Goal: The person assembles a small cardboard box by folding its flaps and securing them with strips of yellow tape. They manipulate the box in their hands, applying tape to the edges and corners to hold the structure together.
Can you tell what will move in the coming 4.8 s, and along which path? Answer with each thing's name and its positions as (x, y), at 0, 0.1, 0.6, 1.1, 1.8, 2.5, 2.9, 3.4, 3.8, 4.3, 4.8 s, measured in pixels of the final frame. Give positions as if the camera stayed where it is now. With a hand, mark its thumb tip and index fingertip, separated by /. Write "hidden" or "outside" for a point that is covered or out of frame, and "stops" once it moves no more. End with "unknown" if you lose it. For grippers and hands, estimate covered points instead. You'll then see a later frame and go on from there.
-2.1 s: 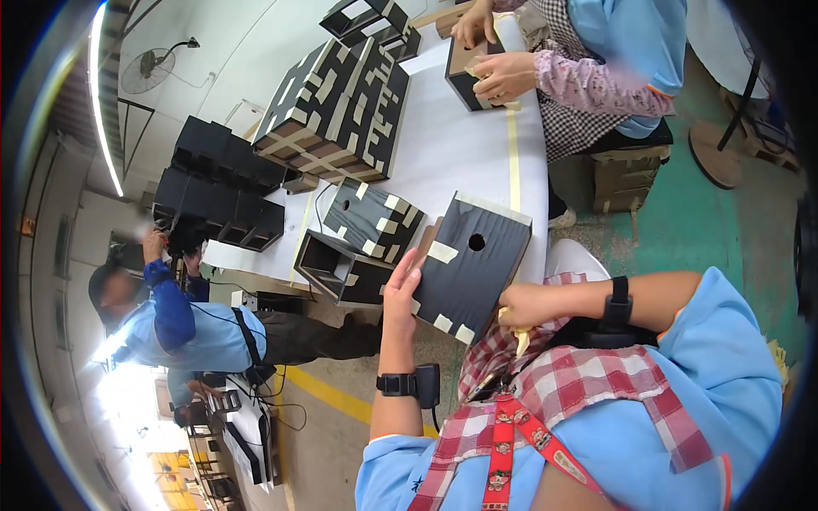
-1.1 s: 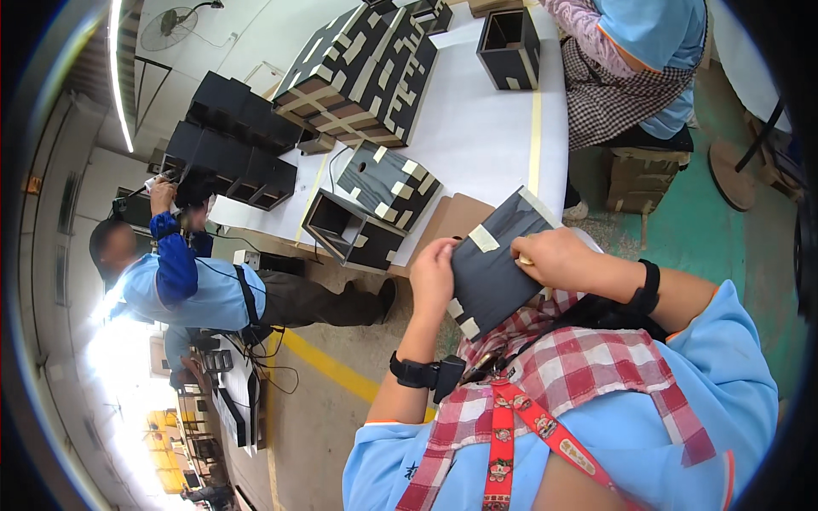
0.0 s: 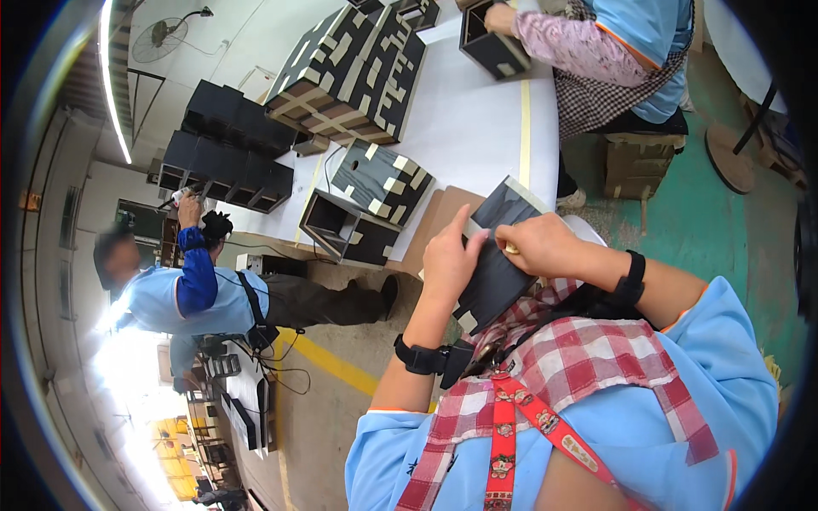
black wood-grain box: (498, 262) (495, 258) (497, 256) (492, 256) (505, 264) (545, 247) (542, 251) (505, 243) (516, 255) (515, 260) (502, 256)
brown panel with hole: hidden hidden hidden hidden hidden (518, 221) (519, 221) (487, 223) (514, 255) (515, 260) (502, 256)
crumpled yellow tape wad: (511, 249) (512, 247) (510, 253) (515, 248) (544, 256) (608, 232) (607, 250) (605, 273) (603, 292) (611, 271) (590, 194)
yellow masking tape strip: hidden hidden hidden (461, 226) (453, 231) (486, 207) (512, 217) (466, 211) (489, 237) (489, 247) (478, 244)
left hand: (481, 235)/(468, 209) (484, 235)/(471, 205) (486, 236)/(476, 232) (440, 213)/(438, 220) (435, 228)/(435, 233) (456, 209)/(457, 213) (470, 234)/(511, 248) (432, 235)/(448, 222) (433, 231)/(440, 224) (455, 262)/(434, 222) (422, 247)/(410, 230)
right hand: (508, 252)/(506, 243) (510, 252)/(506, 243) (507, 256)/(506, 249) (513, 254)/(511, 244) (534, 263)/(531, 247) (582, 199)/(588, 207) (577, 201)/(583, 215) (547, 234)/(548, 231) (569, 268)/(573, 271) (574, 252)/(583, 261) (568, 196)/(573, 186)

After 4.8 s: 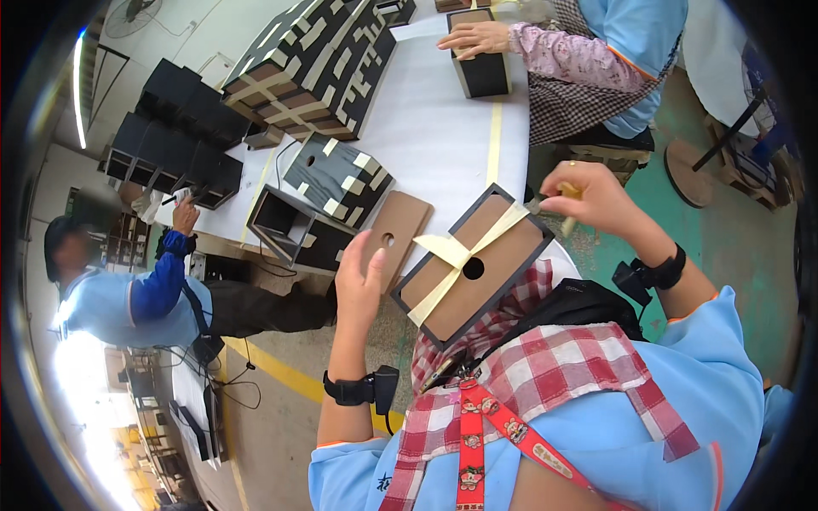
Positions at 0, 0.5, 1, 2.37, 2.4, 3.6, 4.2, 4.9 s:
black wood-grain box: (473, 266) (487, 275) (486, 261) (478, 262) (481, 259) (428, 260) stops
brown panel with hole: (473, 266) (501, 265) (503, 257) (478, 261) (479, 257) (417, 264) stops
crumpled yellow tape wad: (569, 204) hidden hidden (550, 199) (558, 201) (480, 240) (401, 306) (405, 301)
yellow masking tape strip: (447, 253) (462, 232) (474, 240) (431, 253) (427, 251) (316, 352) (416, 341) (415, 333)
left hand: (382, 255)/(368, 235) (481, 262)/(472, 237) (483, 252)/(470, 248) (417, 227)/(417, 237) (411, 226)/(412, 237) (264, 342)/(262, 334) (413, 304)/(373, 232) (390, 297)/(418, 277)
right hand: (547, 206)/(551, 196) (511, 238)/(514, 231) (498, 239)/(500, 232) (537, 187)/(532, 195) (548, 179)/(542, 188) (468, 201)/(470, 209) (417, 316)/(393, 280) (408, 310)/(371, 266)

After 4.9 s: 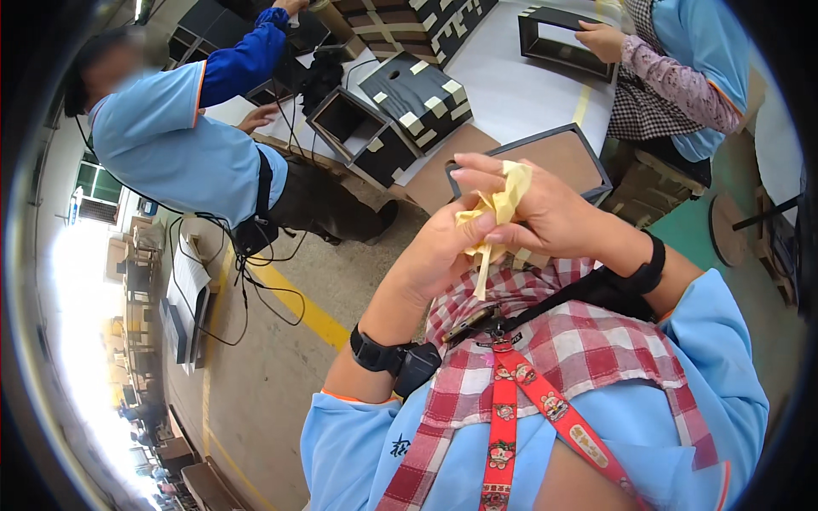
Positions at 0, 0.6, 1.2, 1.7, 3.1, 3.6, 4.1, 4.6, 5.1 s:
black wood-grain box: (543, 172) (543, 172) (543, 172) (514, 183) (539, 193) (534, 191) (524, 193) (531, 184) (546, 211)
brown panel with hole: (560, 161) (560, 161) (560, 161) (522, 186) (535, 179) (527, 180) (474, 122) (446, 163) (492, 150)
brown panel with hole: hidden hidden hidden hidden hidden hidden (527, 201) (510, 205) (526, 241)
crumpled yellow tape wad: (496, 215) (500, 181) (373, 194) (395, 199) (414, 212) (406, 196) stops
left hand: (481, 206)/(504, 201) (471, 155)/(514, 166) (363, 192)/(360, 183) (402, 206)/(392, 195) (427, 210)/(425, 193) (509, 234)/(477, 151) (419, 146)/(394, 121) (416, 193)/(403, 179) (431, 204)/(398, 175)
right hand: (487, 229)/(465, 171) (496, 225)/(499, 161) (556, 179)/(549, 163) (556, 172)/(552, 167) (592, 134)/(581, 133) (518, 170)/(535, 170) (481, 132)/(497, 126) (536, 234)/(543, 212) (553, 170)/(580, 169)

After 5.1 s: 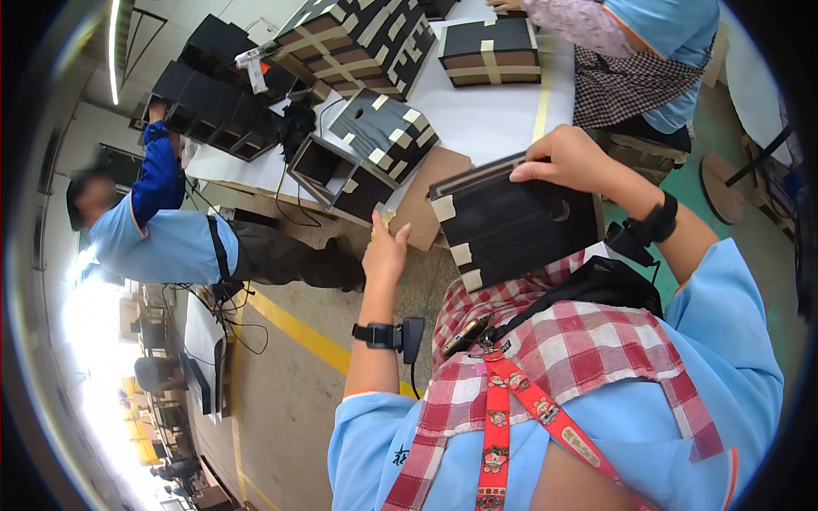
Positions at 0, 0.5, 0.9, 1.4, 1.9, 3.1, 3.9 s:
black wood-grain box: (514, 220) (507, 238) (495, 202) (504, 212) (516, 230) (501, 209) (523, 236)
brown panel with hole: (505, 251) (523, 272) (496, 199) (498, 212) (465, 203) (435, 188) (435, 188)
left hand: (415, 231)/(380, 209) (415, 230)/(431, 218) (407, 218)/(446, 231) (445, 227)/(424, 199) (483, 254)/(428, 171) (405, 238)/(394, 234) (435, 235)/(425, 201)
right hand: (514, 178)/(544, 169) (478, 156)/(490, 168) (548, 130)/(533, 154) (491, 229)/(504, 210) (482, 179)/(483, 168) (535, 250)/(532, 224) (526, 192)/(553, 177)

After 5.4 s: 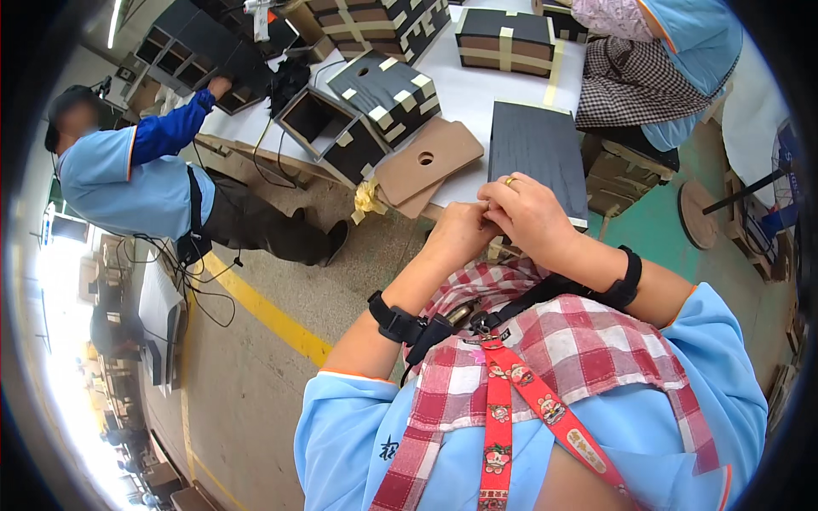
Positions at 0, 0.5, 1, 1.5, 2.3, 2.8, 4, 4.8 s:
black wood-grain box: (537, 166) (553, 160) (563, 158) (561, 155) (560, 154) (558, 151) (559, 167) (518, 156)
left hand: (502, 226)/(491, 221) (518, 228)/(510, 220) (527, 225)/(515, 218) (526, 223)/(516, 212) (526, 218)/(511, 208) (513, 210)/(510, 200) (514, 124)/(524, 124) (476, 129)/(492, 134)
right hand: (497, 215)/(489, 199) (525, 218)/(521, 198) (538, 214)/(534, 197) (550, 208)/(545, 195) (548, 209)/(546, 199) (536, 195)/(535, 189) (621, 128)/(612, 117) (462, 122)/(465, 118)

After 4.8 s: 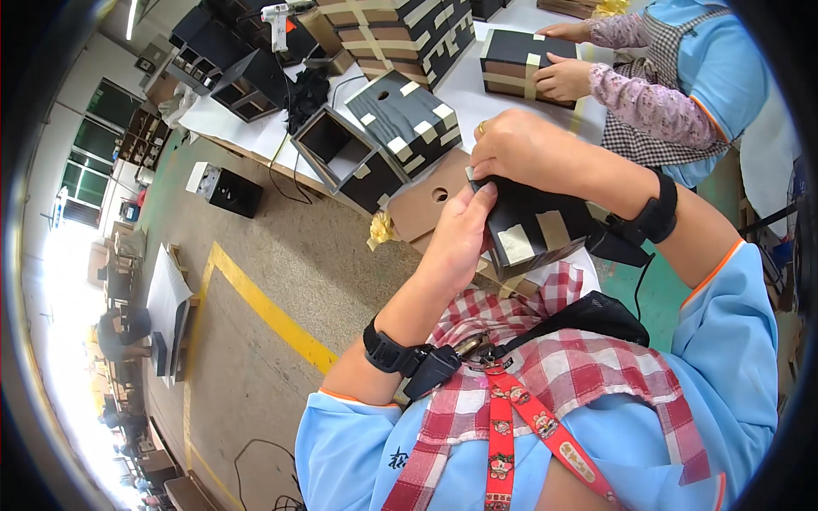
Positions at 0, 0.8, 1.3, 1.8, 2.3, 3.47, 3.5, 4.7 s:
left hand: (495, 182)/(510, 184) (491, 182)/(508, 187) (494, 182)/(511, 189) (491, 181)/(511, 193) (496, 181)/(510, 193) (499, 184)/(511, 194) (498, 184)/(510, 194) (495, 186)/(506, 201)

